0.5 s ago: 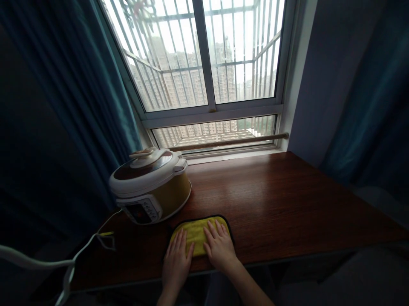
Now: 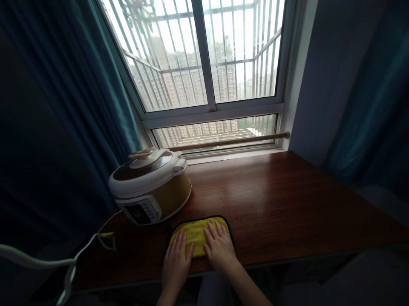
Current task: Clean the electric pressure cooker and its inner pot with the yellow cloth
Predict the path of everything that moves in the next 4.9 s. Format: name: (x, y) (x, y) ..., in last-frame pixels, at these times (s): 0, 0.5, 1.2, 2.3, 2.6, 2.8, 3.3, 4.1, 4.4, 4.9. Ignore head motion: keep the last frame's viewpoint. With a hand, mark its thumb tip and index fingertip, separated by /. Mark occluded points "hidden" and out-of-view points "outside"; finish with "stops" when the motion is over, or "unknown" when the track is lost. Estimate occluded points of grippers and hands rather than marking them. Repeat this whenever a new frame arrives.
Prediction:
yellow cloth with dark trim: (198, 236) (198, 237) (198, 236) (224, 234) (224, 234) (225, 233) (225, 234) (228, 231) stops
left hand: (192, 246)/(186, 232) (192, 246)/(186, 232) (193, 246)/(187, 232) (218, 242)/(213, 227) (217, 244)/(213, 227) (218, 243)/(213, 227) (217, 244)/(213, 227) (217, 241)/(217, 225) stops

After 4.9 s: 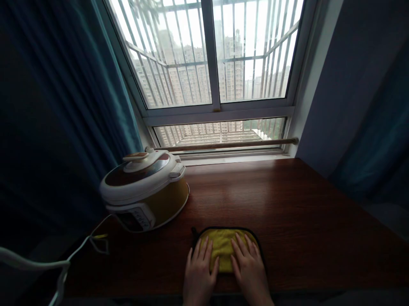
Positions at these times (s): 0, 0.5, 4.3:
electric pressure cooker body: (149, 202) (149, 202) (195, 193)
round pressure cooker lid: (139, 174) (139, 174) (191, 165)
left hand: (214, 259)/(214, 241) (213, 261)/(213, 242) (157, 174)/(160, 174)
right hand: (232, 256)/(231, 240) (232, 259)/(230, 241) (216, 147)/(217, 146)

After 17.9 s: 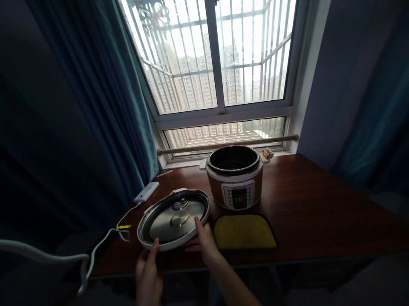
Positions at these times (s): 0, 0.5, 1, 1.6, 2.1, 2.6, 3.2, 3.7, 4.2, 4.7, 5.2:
yellow cloth with dark trim: (244, 231) (244, 231) (244, 231) (244, 230) (247, 229) (301, 156) (260, 153) (257, 148) (256, 146) stops
inner pot with black lining: (234, 159) (234, 159) (234, 159) (234, 159) (234, 159) (234, 159) (234, 159) (233, 153) (234, 150) stops
left hand: (159, 240)/(156, 239) (153, 241)/(153, 239) (163, 243)/(167, 239) (166, 232)/(168, 229) (188, 249)/(187, 255) unknown
right hand: (198, 218)/(196, 222) (228, 226)/(225, 225) (228, 239)/(232, 221) (231, 233)/(231, 221) (242, 225)/(236, 222) (295, 157)/(290, 158) (256, 152)/(257, 151) (254, 147)/(256, 145) (251, 146)/(256, 143) (250, 144)/(256, 143) (251, 141)/(256, 140)

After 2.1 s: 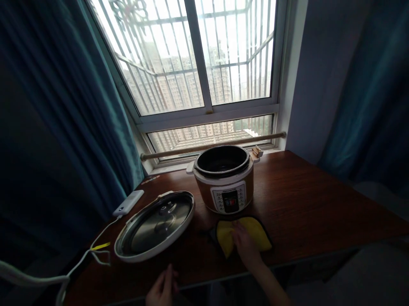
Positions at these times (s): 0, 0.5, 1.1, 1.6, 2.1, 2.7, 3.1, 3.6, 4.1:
yellow cloth with dark trim: (240, 235) (290, 153) (250, 152) (247, 147) (246, 145) (245, 144) (246, 143) (247, 133) hidden
inner pot with black lining: (222, 161) (222, 161) (222, 161) (222, 154) (223, 150) (223, 149) (223, 148) (222, 140) (223, 132)
right hand: (235, 231)/(229, 228) (285, 154)/(280, 156) (246, 151)/(246, 150) (244, 146)/(245, 145) (240, 145)/(246, 142) (240, 144)/(245, 142) (240, 140)/(246, 139) (240, 127)/(246, 126) unknown

